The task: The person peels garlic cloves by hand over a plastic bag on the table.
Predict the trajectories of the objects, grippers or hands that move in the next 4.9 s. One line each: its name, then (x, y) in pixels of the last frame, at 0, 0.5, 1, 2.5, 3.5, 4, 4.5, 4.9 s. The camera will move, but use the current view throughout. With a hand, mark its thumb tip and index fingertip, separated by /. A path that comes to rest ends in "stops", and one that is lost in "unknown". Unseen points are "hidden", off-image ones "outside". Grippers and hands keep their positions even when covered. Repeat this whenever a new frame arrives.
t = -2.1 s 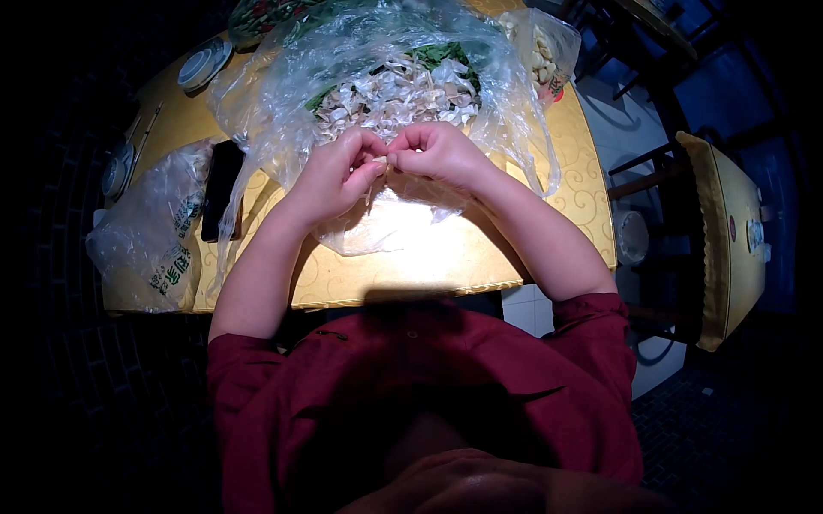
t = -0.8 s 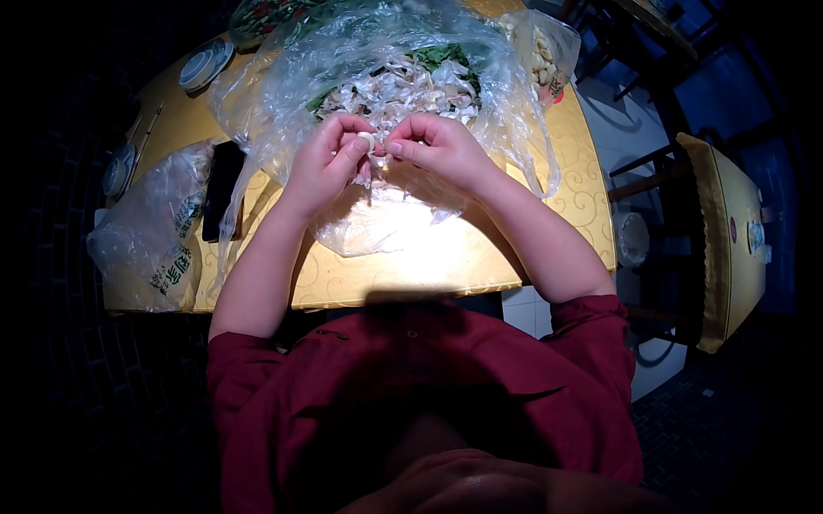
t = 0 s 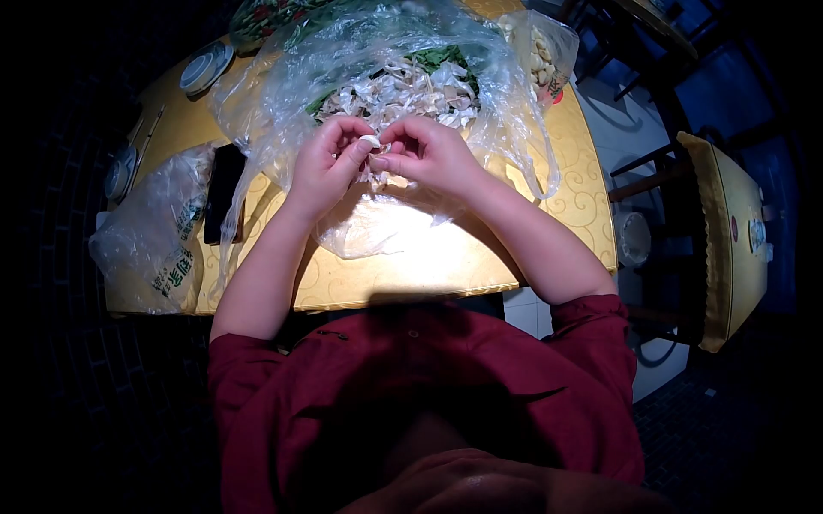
small pale garlic clove: (370, 140) (377, 150) (372, 141) (381, 153) (360, 133) (367, 134) (422, 133) hidden
left hand: (366, 142)/(370, 132) (377, 152)/(372, 148) (370, 145)/(363, 138) (383, 162)/(375, 150) (365, 133)/(371, 125) (370, 141)/(374, 129) (378, 161)/(377, 123) (380, 164)/(377, 125)
right hand: (380, 162)/(385, 144) (384, 157)/(386, 153) (386, 144)/(384, 139) (392, 149)/(397, 147) (413, 121)/(411, 124) (400, 126)/(396, 123) (428, 126)/(412, 120) (398, 133)/(392, 134)

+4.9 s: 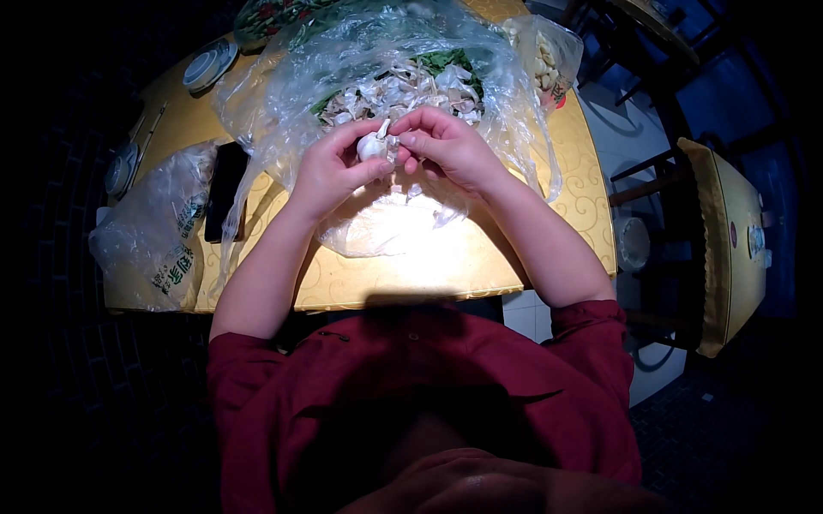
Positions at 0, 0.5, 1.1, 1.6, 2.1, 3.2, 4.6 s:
partial garlic bulb with stem: (373, 145) (377, 147) (379, 151) (375, 149) (373, 166) hidden hidden
garlic clove: hidden hidden hidden hidden hidden (412, 131) (385, 144)
left hand: (384, 165)/(382, 126) (384, 166)/(379, 118) (366, 135)/(374, 132) (371, 158)/(378, 133) (360, 134)/(376, 154) (384, 189)/(368, 179) (359, 138)/(365, 134)
right hand: (403, 135)/(396, 136) (394, 148)/(400, 138) (384, 167)/(397, 144) (379, 168)/(398, 145) (365, 176)/(374, 153) (415, 111)/(408, 129) (399, 133)/(392, 141)

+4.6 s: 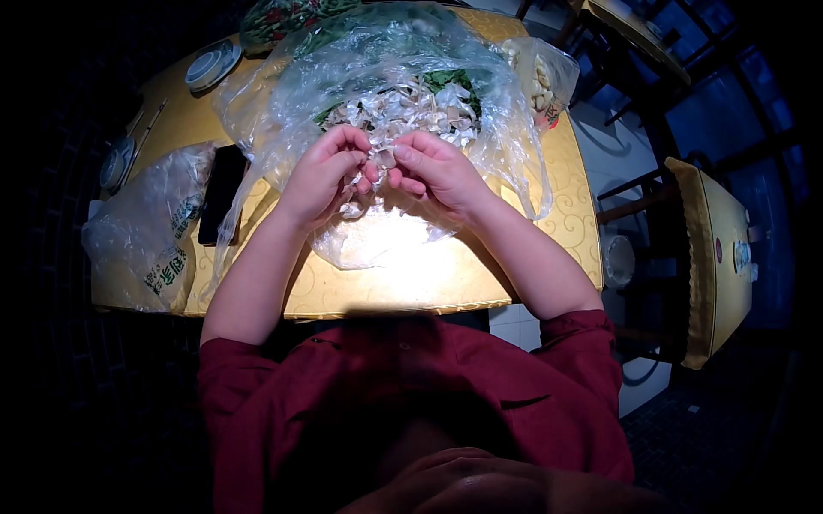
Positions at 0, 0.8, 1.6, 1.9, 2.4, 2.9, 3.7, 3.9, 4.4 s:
garlic clove: (387, 157) (381, 162) (414, 124) (392, 152) (384, 165) (380, 162) (384, 159) (383, 163) (384, 170)
left hand: (362, 150)/(368, 147) (374, 161)/(376, 161) (353, 148)/(357, 149) (367, 156)/(365, 153) (370, 162)/(374, 162) (370, 159)/(370, 160) (379, 165)/(379, 147) stops
right hand: (401, 147)/(394, 155) (391, 172)/(388, 155) (419, 125)/(415, 120) (397, 148)/(389, 140) (389, 165)/(386, 154) (386, 169)/(385, 154) (392, 161)/(380, 155) (387, 170)/(377, 157) (384, 183)/(383, 162)

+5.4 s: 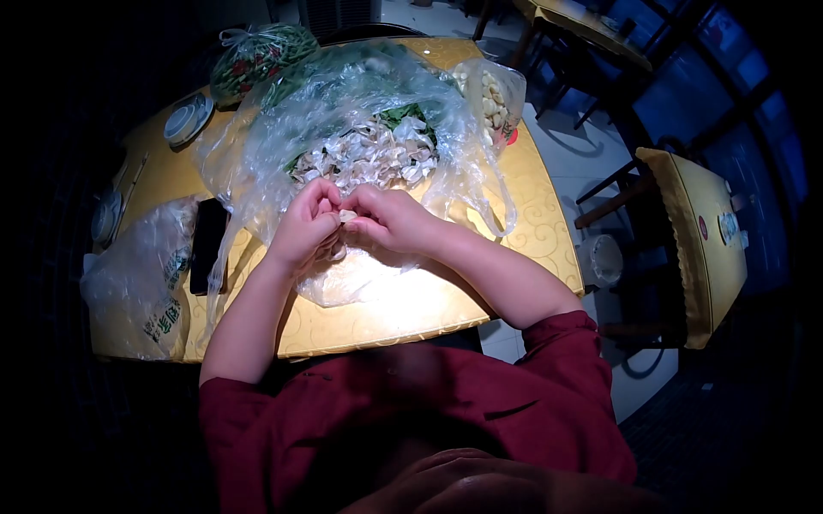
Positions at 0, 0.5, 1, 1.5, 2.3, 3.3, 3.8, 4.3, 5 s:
garlic clove: (347, 216) (342, 213) (351, 200) (356, 193) (347, 209) (341, 216) (345, 206) (340, 215) (346, 208)
left hand: (340, 216)/(335, 202) (339, 219)/(335, 204) (341, 199)/(339, 193) (335, 199)/(335, 204) (344, 206)/(351, 198) (338, 212)/(350, 206) (337, 209)/(352, 204) (339, 212)/(351, 208) (337, 209)/(345, 193)
right hand: (351, 226)/(348, 210) (350, 221)/(348, 209) (353, 212)/(353, 192) (358, 195)/(354, 182) (354, 215)/(341, 198) (350, 219)/(345, 208) (356, 208)/(349, 198) (350, 221)/(344, 209) (348, 223)/(346, 197)

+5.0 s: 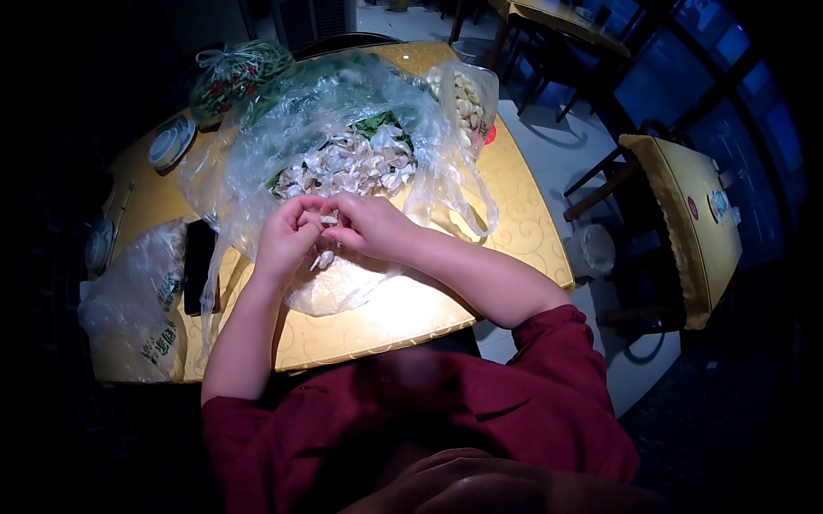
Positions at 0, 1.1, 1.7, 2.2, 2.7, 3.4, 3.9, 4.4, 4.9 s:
left hand: (319, 222)/(325, 206) (320, 221)/(312, 211) (320, 228)/(317, 216) (319, 221)/(316, 209) (323, 228)/(317, 218) stops

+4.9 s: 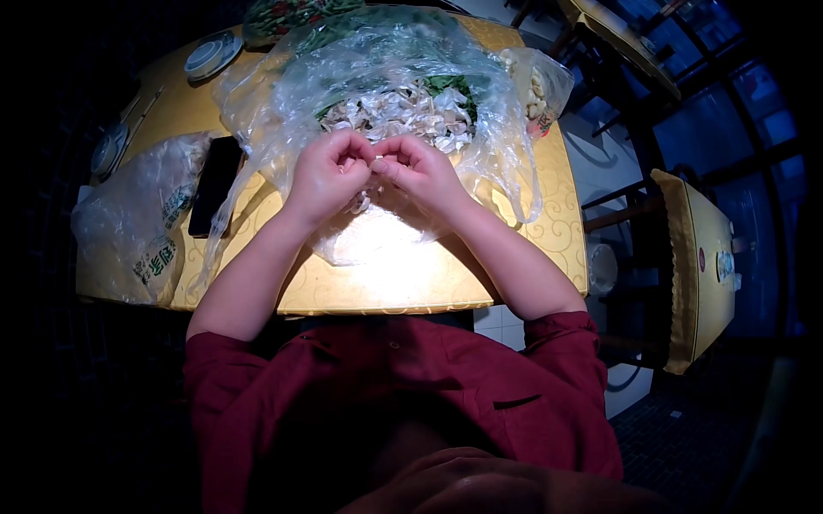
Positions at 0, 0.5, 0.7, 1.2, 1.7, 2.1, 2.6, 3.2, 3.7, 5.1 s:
garlic clove: (377, 159) (380, 153) (382, 149) (428, 159) hidden hidden hidden hidden hidden hidden
garlic clove with papery skin: hidden hidden hidden (347, 150) (364, 142) (381, 160) (381, 164) (385, 172) (386, 171) (376, 171)
left hand: (364, 162)/(365, 156) (364, 164)/(367, 157) (345, 145)/(349, 139) (358, 153)/(369, 128) (370, 148)/(373, 134) (380, 169)/(382, 157) (382, 175)/(375, 156) (389, 185)/(378, 179) (388, 181)/(382, 181) (369, 165)/(372, 166)
right hand: (375, 167)/(374, 154) (389, 156)/(386, 147) (395, 152)/(387, 140) (422, 136)/(409, 132) (412, 142)/(400, 137) (386, 164)/(387, 151) (390, 158)/(393, 168) (391, 159)/(389, 180) (394, 159)/(396, 179) (384, 166)/(393, 172)

